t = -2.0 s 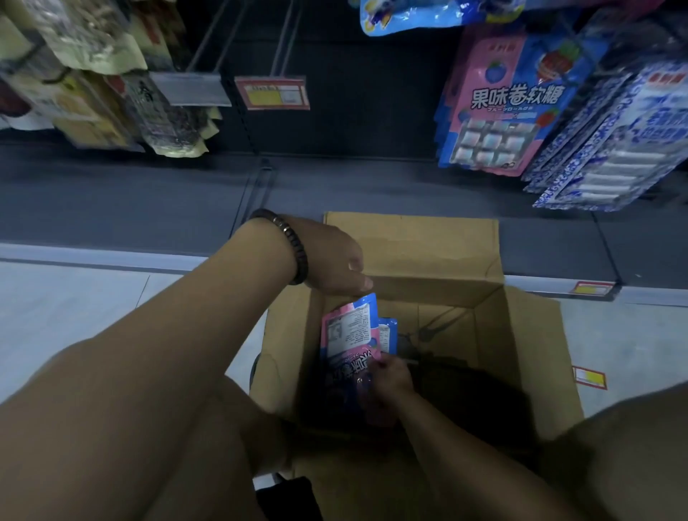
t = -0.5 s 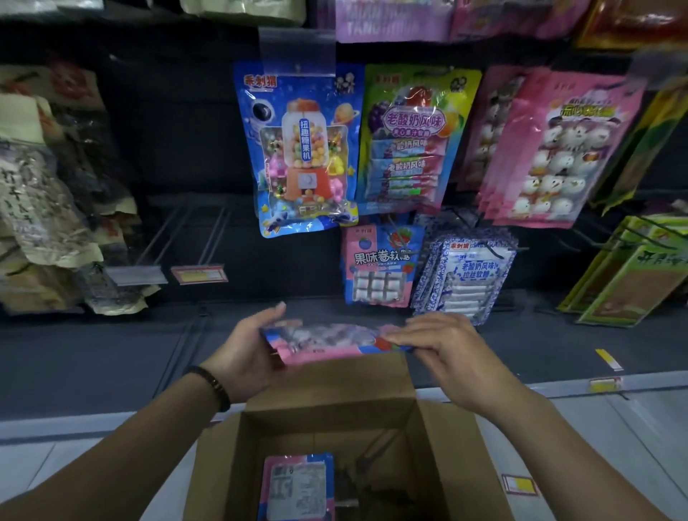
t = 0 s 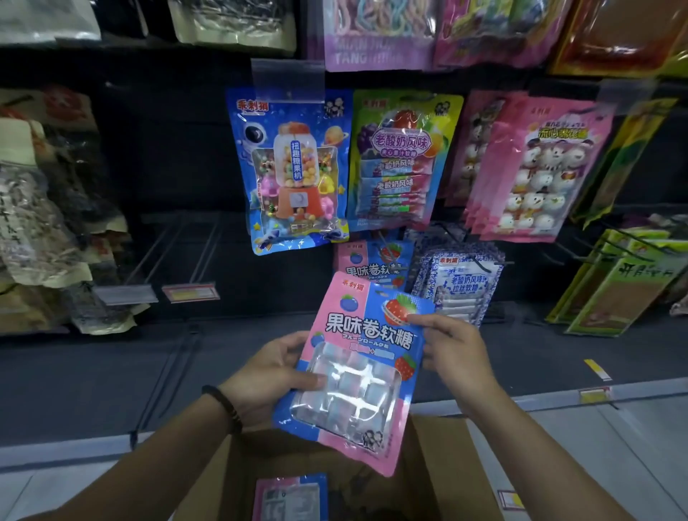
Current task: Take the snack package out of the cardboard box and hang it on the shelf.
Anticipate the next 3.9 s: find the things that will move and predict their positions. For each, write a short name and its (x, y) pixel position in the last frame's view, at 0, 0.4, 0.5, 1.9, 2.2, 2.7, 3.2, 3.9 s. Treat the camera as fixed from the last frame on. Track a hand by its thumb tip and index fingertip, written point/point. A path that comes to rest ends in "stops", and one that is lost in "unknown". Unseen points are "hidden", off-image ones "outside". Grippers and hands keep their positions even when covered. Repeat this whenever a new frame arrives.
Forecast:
pink and blue fruit roll candy pack: (355, 371) (367, 371) (367, 362) (373, 283) (374, 274) stops
pink and blue fruit roll candy pack: (291, 503) (291, 503) (291, 503) (291, 503) (291, 503) (291, 503) (291, 503) (242, 513)
left hand: (325, 387)/(331, 348) (336, 319)/(346, 323) (338, 306)/(347, 317) (351, 252)/(355, 255) (348, 272)/(334, 270) (319, 398)/(313, 385) (269, 458)/(256, 452) (273, 454)/(269, 442)
right hand: (427, 329)/(405, 322) (412, 336)/(398, 317) (409, 327)/(397, 309) (390, 297)/(382, 293) (386, 311)/(384, 321) (339, 375)/(341, 389) outside outside

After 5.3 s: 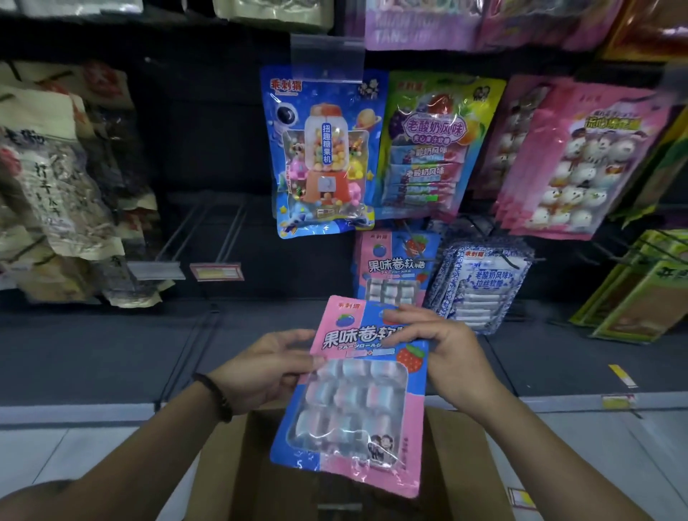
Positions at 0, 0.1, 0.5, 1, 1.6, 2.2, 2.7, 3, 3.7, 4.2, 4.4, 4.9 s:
pink and blue fruit roll candy pack: (357, 392) (363, 390) (380, 362) (401, 340) (407, 314) (391, 277) (395, 271) (392, 268) (384, 260) (404, 233) stops
blue and white patterned yogurt candy pack: (484, 288) (484, 288) (484, 288) (484, 288) (484, 288) (484, 288) (479, 290) (474, 283) (461, 262) (470, 251) stops
pink snowman marshmallow pack: (589, 163) (589, 163) (589, 163) (589, 163) (589, 163) (589, 163) (589, 163) (589, 163) (589, 163) (589, 163) (587, 164) (546, 145)
left hand: (326, 361)/(331, 342) (330, 363)/(341, 351) (348, 347)/(351, 329) (374, 292)/(381, 304) (383, 275)/(392, 284) (373, 241)/(376, 256) (418, 312)/(420, 268) (410, 301)/(417, 258) (407, 289)/(411, 247) (481, 276)/(470, 274) (467, 226)/(467, 195) (445, 206)/(467, 151)
right hand: (391, 356)/(383, 340) (399, 350)/(387, 335) (432, 329)/(417, 308) (432, 319)/(429, 292) (439, 297)/(432, 272) (412, 278)/(419, 244) (477, 316)/(494, 277) (463, 310)/(479, 263) (451, 288)/(460, 242) (509, 259)/(506, 234) (549, 210)/(594, 164) (516, 179)/(543, 128)

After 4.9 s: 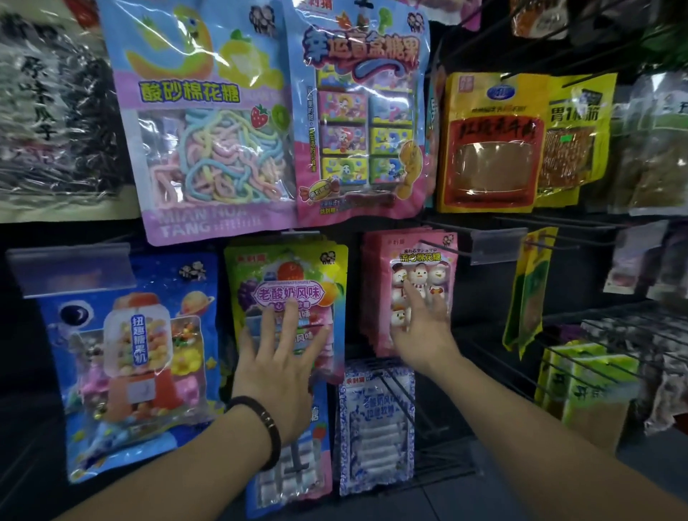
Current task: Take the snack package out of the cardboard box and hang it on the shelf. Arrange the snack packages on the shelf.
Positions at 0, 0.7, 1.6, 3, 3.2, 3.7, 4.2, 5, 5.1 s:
green yogurt flavor candy pack: (288, 306) (282, 299) (295, 320) stops
pink snowman marshmallow pack: (417, 290) (416, 293) (416, 317) stops
blue gumball machine candy pack: (138, 360) (138, 360) (152, 332) (170, 374) stops
pastel rope marshmallow bag: (202, 118) (202, 118) (202, 118) (207, 99) (218, 111) (228, 119) (201, 93) hidden hidden
blue and pink lucky box candy bag: (360, 110) (360, 110) (360, 110) (358, 113) (351, 115) (348, 118) (335, 104) hidden hidden
left hand: (318, 381)/(328, 316) (313, 363)/(305, 314) (94, 420)/(118, 344) (250, 175)/(236, 57) (251, 189)/(235, 81) (262, 188)/(239, 86) (238, 172)/(235, 133) unknown
right hand: (396, 330)/(407, 276) (390, 351)/(397, 294) (189, 380)/(150, 323) (332, 166)/(327, 59) (325, 162)/(328, 80) (308, 160)/(316, 96) (305, 165)/(301, 130) outside outside

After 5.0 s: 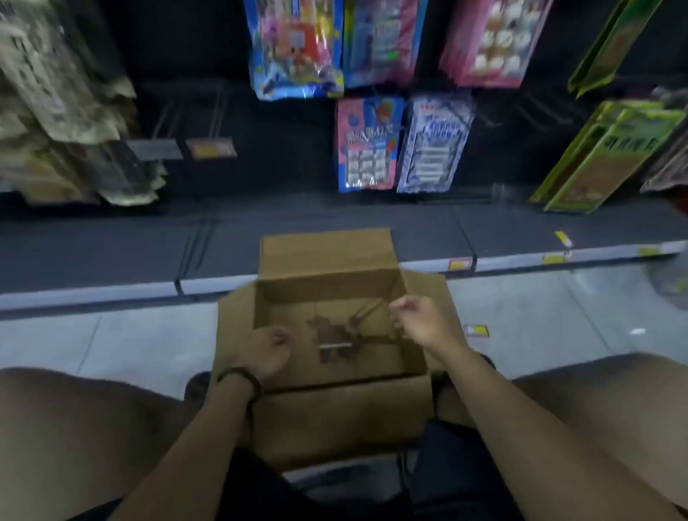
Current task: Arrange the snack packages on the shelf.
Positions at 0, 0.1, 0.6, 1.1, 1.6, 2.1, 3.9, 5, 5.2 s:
brown cardboard box: (335, 338) (335, 338) (337, 343) (336, 322) (332, 314) (333, 305) (337, 319) stops
left hand: (274, 337)/(279, 345) (281, 373)/(277, 387) (288, 370)/(271, 385) (265, 316)/(251, 332) (312, 364)/(299, 348) (316, 365)/(302, 346) (251, 364)/(232, 374) (279, 327)/(274, 323) (263, 307)/(252, 315)
right hand: (394, 314)/(388, 318) (404, 354)/(399, 358) (416, 375)/(425, 378) (410, 320)/(417, 327) (394, 302)/(384, 301) (403, 226)/(397, 243) (445, 337)/(458, 340) (385, 322)/(387, 319) (395, 313)/(421, 303)

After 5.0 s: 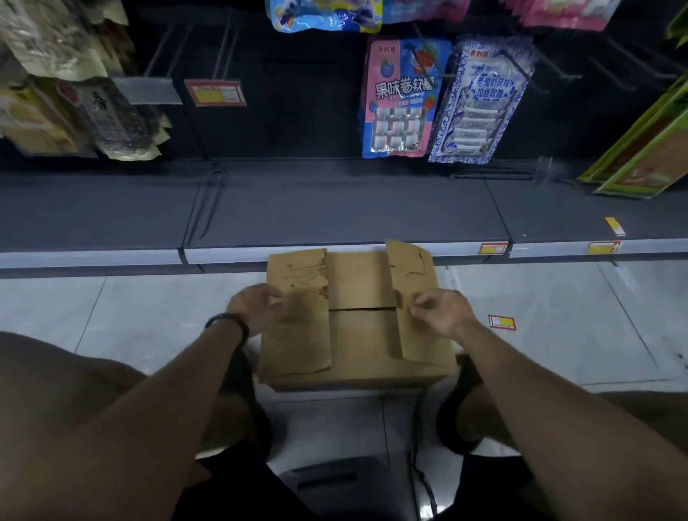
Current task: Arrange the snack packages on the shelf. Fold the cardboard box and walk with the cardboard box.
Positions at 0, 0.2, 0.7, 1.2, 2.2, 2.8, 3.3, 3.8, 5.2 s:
brown cardboard box: (359, 314) (359, 311) (368, 306) (646, 110) hidden hidden hidden hidden hidden
left hand: (290, 310)/(283, 305) (273, 286)/(260, 293) (289, 264)/(276, 290) outside/(398, 29) unknown
right hand: (408, 312)/(411, 308) (419, 303)/(449, 292) (440, 299)/(450, 297) outside unknown

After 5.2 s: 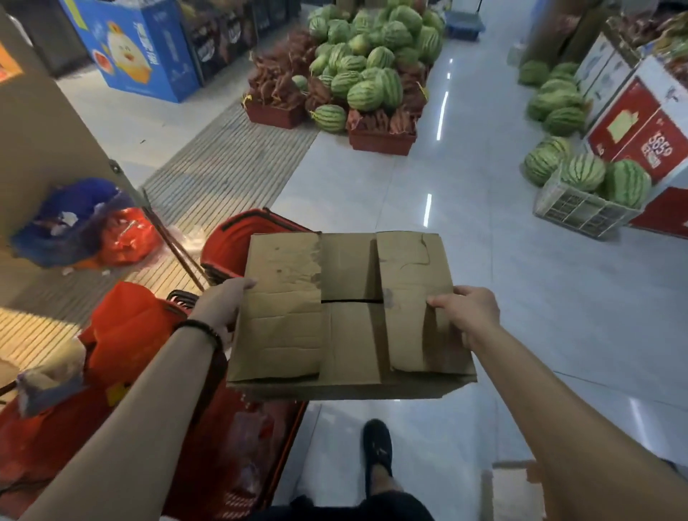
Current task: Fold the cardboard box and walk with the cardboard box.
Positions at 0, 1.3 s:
brown cardboard box: (350, 310) (266, 236)
left hand: (256, 275)/(252, 292) (233, 257)/(219, 280)
right hand: (429, 296)/(442, 292) (293, 208)/(299, 196)

